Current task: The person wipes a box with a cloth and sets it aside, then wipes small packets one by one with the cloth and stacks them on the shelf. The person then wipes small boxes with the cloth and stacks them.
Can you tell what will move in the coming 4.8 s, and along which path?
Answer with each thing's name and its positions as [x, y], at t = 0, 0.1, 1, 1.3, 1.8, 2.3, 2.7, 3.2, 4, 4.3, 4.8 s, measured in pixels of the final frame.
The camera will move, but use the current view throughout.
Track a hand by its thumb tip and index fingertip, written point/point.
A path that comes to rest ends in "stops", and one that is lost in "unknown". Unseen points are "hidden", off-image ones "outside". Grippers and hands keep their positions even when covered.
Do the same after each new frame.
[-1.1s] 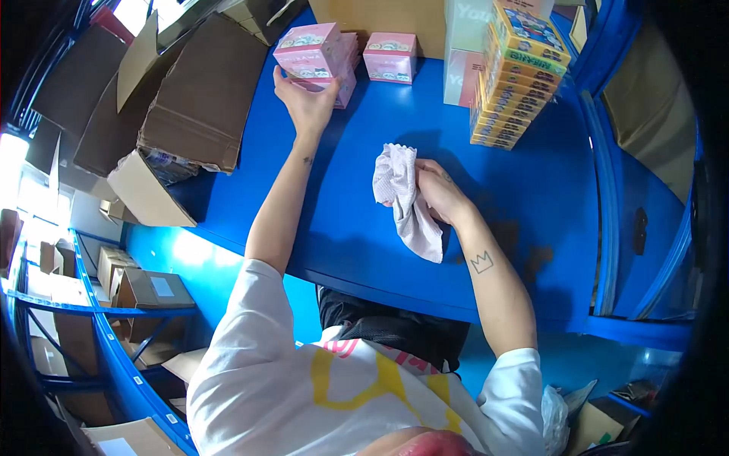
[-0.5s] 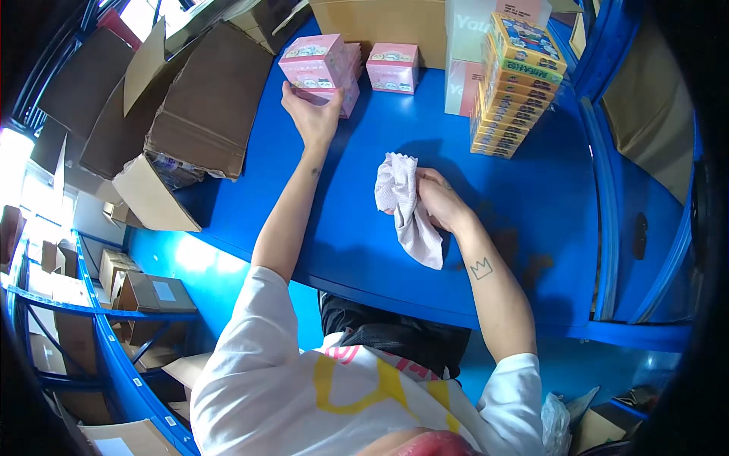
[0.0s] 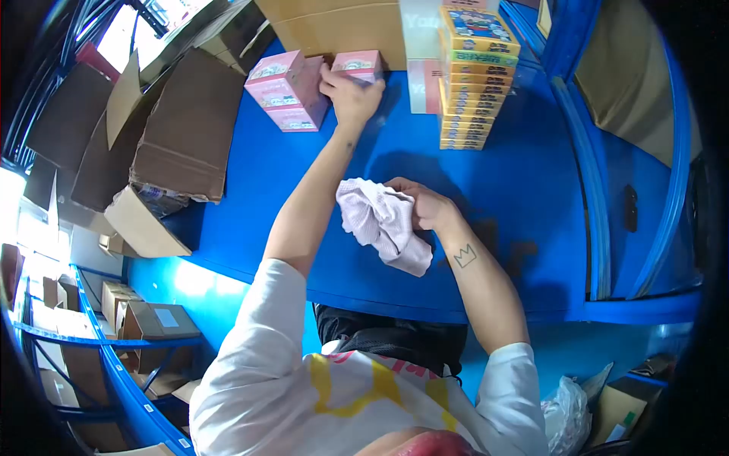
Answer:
small pink cartoon box: [358, 68] [358, 67] [364, 168] [373, 157] [367, 174] [366, 158] [348, 155] [338, 134] [345, 146] [332, 151] [339, 160]
pale lilac cloth: [383, 222] [389, 218] [355, 135] [329, 178] [346, 148] [417, 172] [359, 173] [368, 124] [366, 197] [350, 198] [379, 148]
left hand: [380, 84]/[335, 65] [379, 78]/[330, 68] [372, 205]/[356, 146] [369, 209]/[357, 151] [371, 201]/[353, 148] [359, 192]/[347, 141] [344, 186]/[331, 133] [357, 167]/[318, 138] [297, 146]/[300, 127] [292, 146]/[320, 129] [331, 174]/[324, 133]
right hand: [382, 191]/[371, 192] [404, 191]/[386, 186] [360, 121]/[346, 104] [355, 197]/[339, 182] [365, 154]/[349, 135] [436, 144]/[429, 119] [361, 136]/[354, 106] [380, 122]/[370, 105] [400, 122]/[379, 117] [349, 148]/[342, 135] [369, 143]/[366, 137]

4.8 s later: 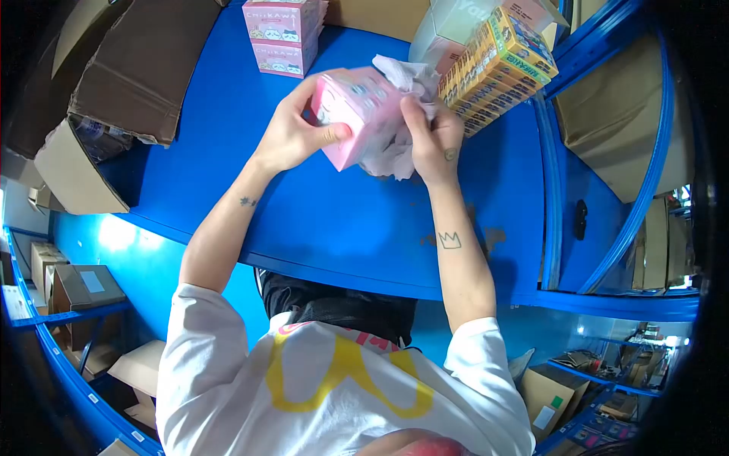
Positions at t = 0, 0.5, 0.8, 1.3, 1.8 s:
small pink cartoon box: [358, 115] [328, 73] [355, 94] [361, 94] [362, 29]
pale lilac cloth: [404, 114] [393, 154] [379, 177] [396, 197] [396, 203]
left hand: [352, 130]/[339, 81] [302, 75]/[304, 73] [336, 115]/[323, 97] [360, 119]/[368, 86] [357, 39]/[362, 26]
right hand: [399, 106]/[388, 98] [408, 127]/[403, 111] [361, 127]/[396, 78] [380, 160]/[383, 151] [381, 163]/[381, 154]

